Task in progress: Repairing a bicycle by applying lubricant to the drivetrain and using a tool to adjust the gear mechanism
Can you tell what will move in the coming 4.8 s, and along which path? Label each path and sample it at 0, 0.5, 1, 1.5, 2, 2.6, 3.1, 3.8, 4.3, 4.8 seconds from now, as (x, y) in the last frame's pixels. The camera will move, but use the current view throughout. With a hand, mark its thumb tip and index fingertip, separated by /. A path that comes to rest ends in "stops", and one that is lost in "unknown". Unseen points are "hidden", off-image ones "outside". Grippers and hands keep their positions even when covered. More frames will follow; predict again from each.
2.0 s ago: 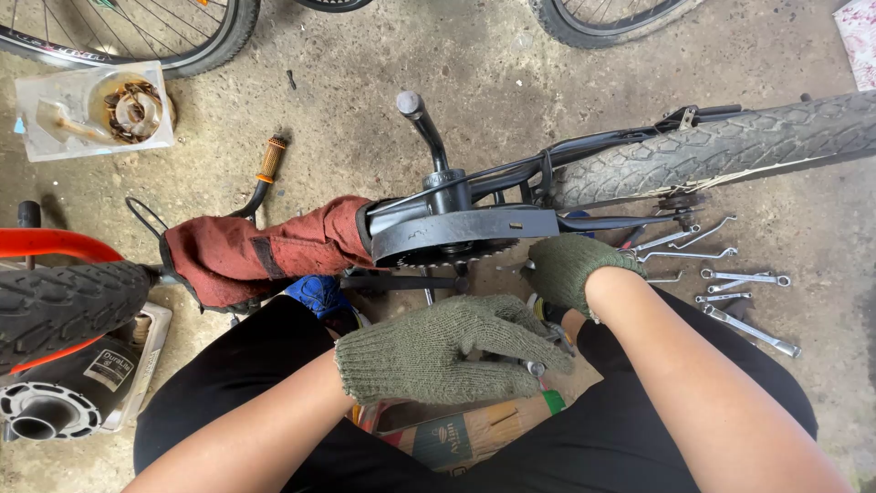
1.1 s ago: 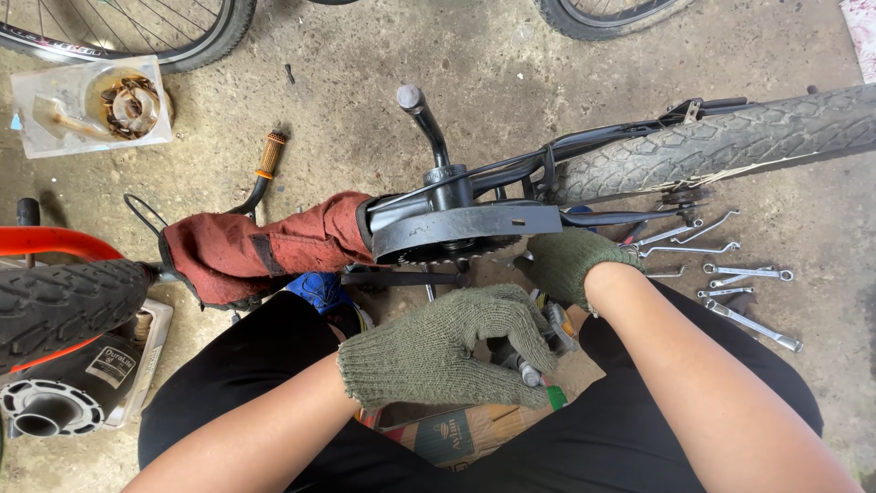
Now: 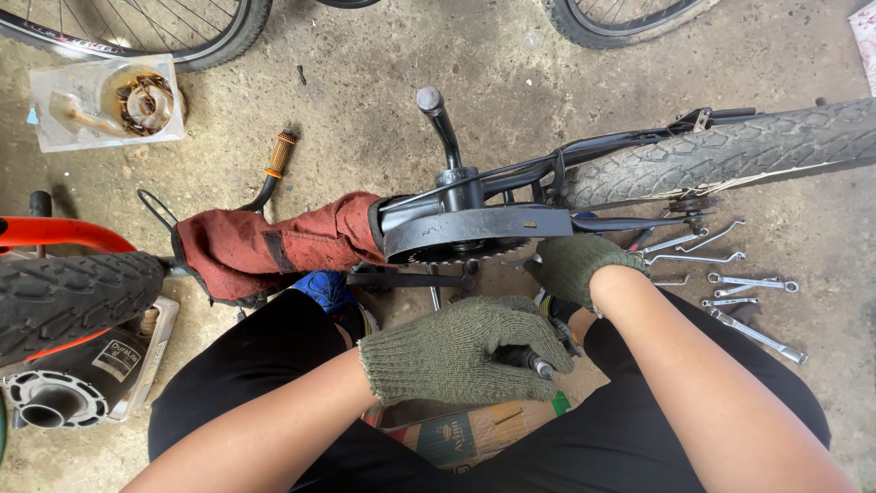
black bicycle pedal with orange reflector: (520, 357) (518, 352) (507, 384) (488, 368) (494, 344) (500, 332) (486, 232) (364, 145) (327, 204) hidden
left hand: (538, 394)/(559, 369) (535, 386)/(554, 364) (502, 404)/(515, 386) (486, 369)/(481, 365) (486, 356)/(490, 354) (495, 347)/(509, 345) (437, 256)/(443, 222) (303, 65)/(355, 73) (261, 43)/(320, 58) (358, 92)/(358, 92)
right hand: (535, 267)/(550, 274) (538, 269)/(554, 273) (539, 269)/(557, 273) (528, 265)/(542, 261) (493, 258)/(494, 244) (497, 265)/(475, 244) (566, 212)/(541, 173) (378, 205)/(377, 142) (334, 205)/(319, 160) (313, 221)/(296, 178)

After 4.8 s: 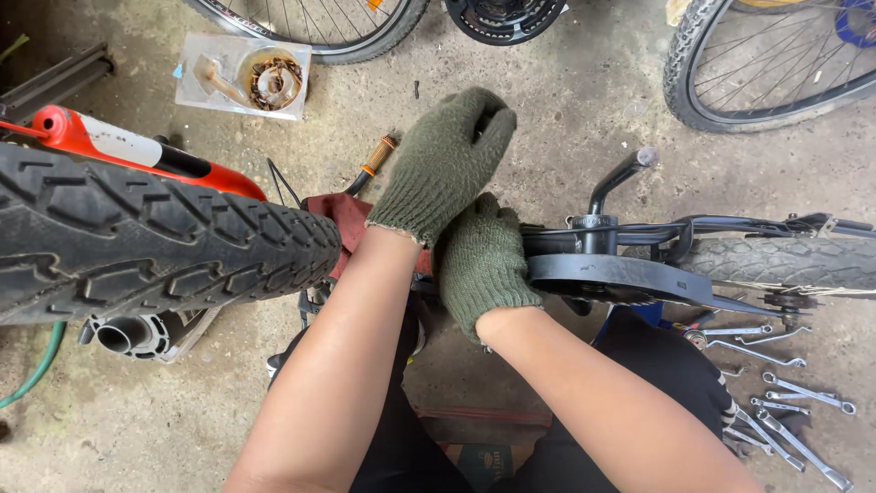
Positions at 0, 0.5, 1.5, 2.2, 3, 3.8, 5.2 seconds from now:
left hand: (507, 123)/(499, 121) (503, 175)/(494, 166) (509, 183)/(488, 184) (474, 185)/(463, 189) (480, 228)/(453, 195) (496, 241)/(479, 201) (640, 379)/(635, 350)
right hand: (421, 229)/(418, 186) (431, 225)/(429, 185) (427, 238)/(425, 195) (415, 263)/(410, 215) (417, 296)/(414, 253) (522, 328)/(529, 297) (875, 406)/(861, 375)

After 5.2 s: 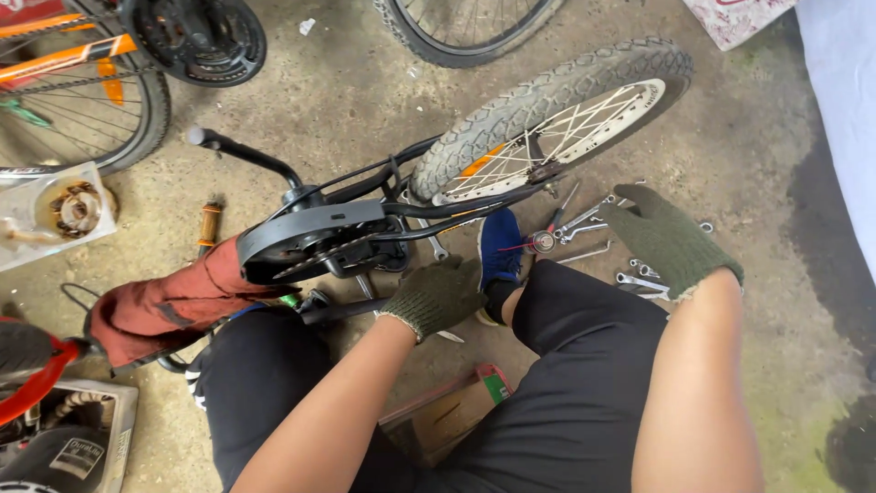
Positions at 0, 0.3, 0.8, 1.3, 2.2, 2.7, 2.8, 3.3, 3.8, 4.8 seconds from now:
worn toothbrush: (448, 336) (448, 336) (448, 336) (448, 336) (459, 331) (445, 334) (448, 330) (458, 319) (476, 300) (251, 105)
lubricant spray can with red straw: (541, 242) (541, 242) (541, 242) (541, 242) (541, 242) (533, 267) (526, 273) (549, 283) (652, 251) (325, 135)
left hand: (478, 295)/(471, 274) (469, 304)/(457, 279) (465, 342)/(459, 281) (435, 344)/(446, 336) (443, 333)/(445, 332) (439, 295)/(439, 303) (434, 290)/(438, 300) (414, 320)/(414, 318) (429, 336)/(426, 331) (249, 142)/(262, 99)
right hand: (612, 214)/(616, 198) (584, 228)/(602, 216) (557, 238)/(579, 182) (532, 227)/(552, 220) (554, 238)/(563, 221) (534, 290)/(539, 253) (534, 290)/(532, 264) (552, 292)/(561, 266) (661, 293)/(696, 214) (328, 90)/(406, 32)

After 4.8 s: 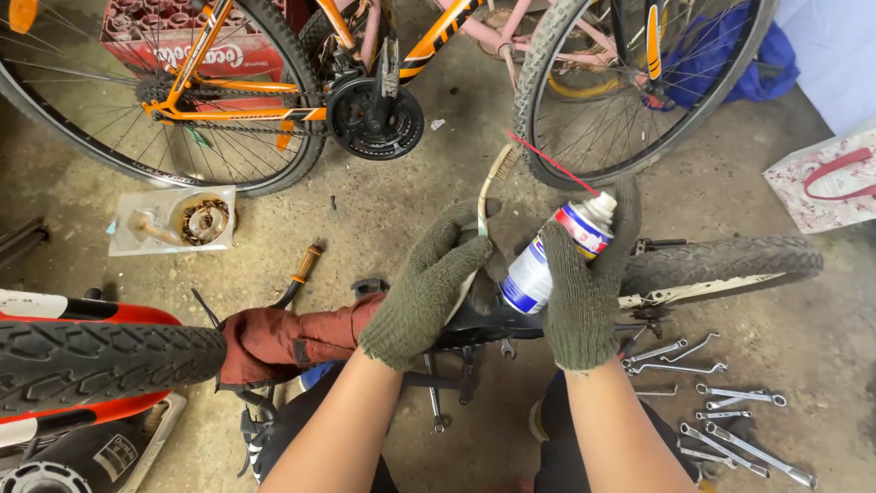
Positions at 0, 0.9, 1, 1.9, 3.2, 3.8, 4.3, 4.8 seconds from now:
worn toothbrush: (483, 208) (420, 193) (415, 194) (444, 201) (449, 201) (451, 202) (455, 203) (456, 212)
lubricant spray can with red straw: (554, 256) (547, 282) (545, 282) (542, 290) (546, 283) (552, 285) (554, 290) (557, 297)
left hand: (484, 240)/(494, 207) (430, 224)/(429, 192) (423, 214)/(435, 198) (434, 228)/(440, 192) (439, 230)/(445, 189) (440, 234)/(446, 192) (447, 246)/(457, 192) (449, 256)/(457, 206)
right hand: (556, 219)/(617, 191) (528, 272)/(584, 239) (525, 269)/(579, 241) (514, 282)/(557, 247) (511, 276)/(551, 244) (509, 270)/(557, 244) (520, 281)/(549, 256) (520, 284)/(555, 268)

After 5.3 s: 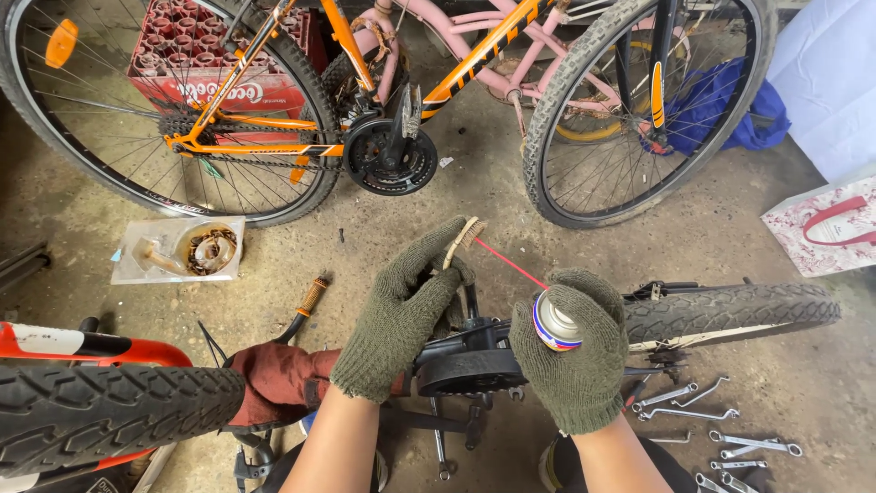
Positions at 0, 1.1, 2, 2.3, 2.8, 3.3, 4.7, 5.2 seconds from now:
lubricant spray can with red straw: (557, 320) (553, 316) (552, 317) (549, 322) (546, 312) (549, 309) (540, 297) (540, 300)
left hand: (452, 278)/(463, 229) (450, 258)/(460, 233) (452, 254)/(462, 229) (448, 252)/(458, 228) (447, 251)/(457, 225) (449, 252)/(461, 228) (451, 250)/(459, 229) (457, 253)/(463, 227)
right hand: (519, 310)/(556, 292) (507, 294)/(549, 282) (503, 299)/(540, 283) (496, 306)/(534, 291) (512, 297)/(542, 272) (515, 290)/(537, 273) (508, 304)/(540, 260) (509, 299)/(531, 265)

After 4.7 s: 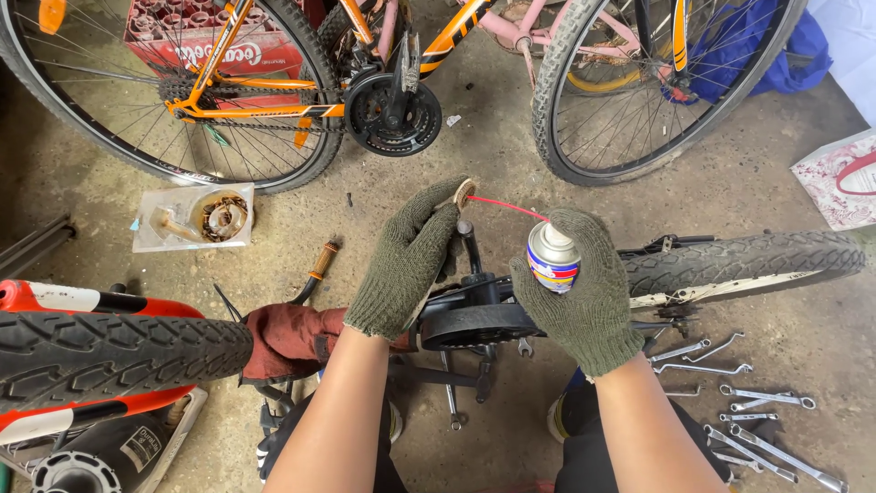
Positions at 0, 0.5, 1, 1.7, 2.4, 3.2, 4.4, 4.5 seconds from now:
right hand: (519, 265)/(553, 218) (520, 260)/(543, 224) (502, 257)/(542, 223) (531, 256)/(556, 228) (522, 259)/(548, 229) (514, 254)/(560, 215) (531, 259)/(561, 220) (524, 257)/(549, 223)

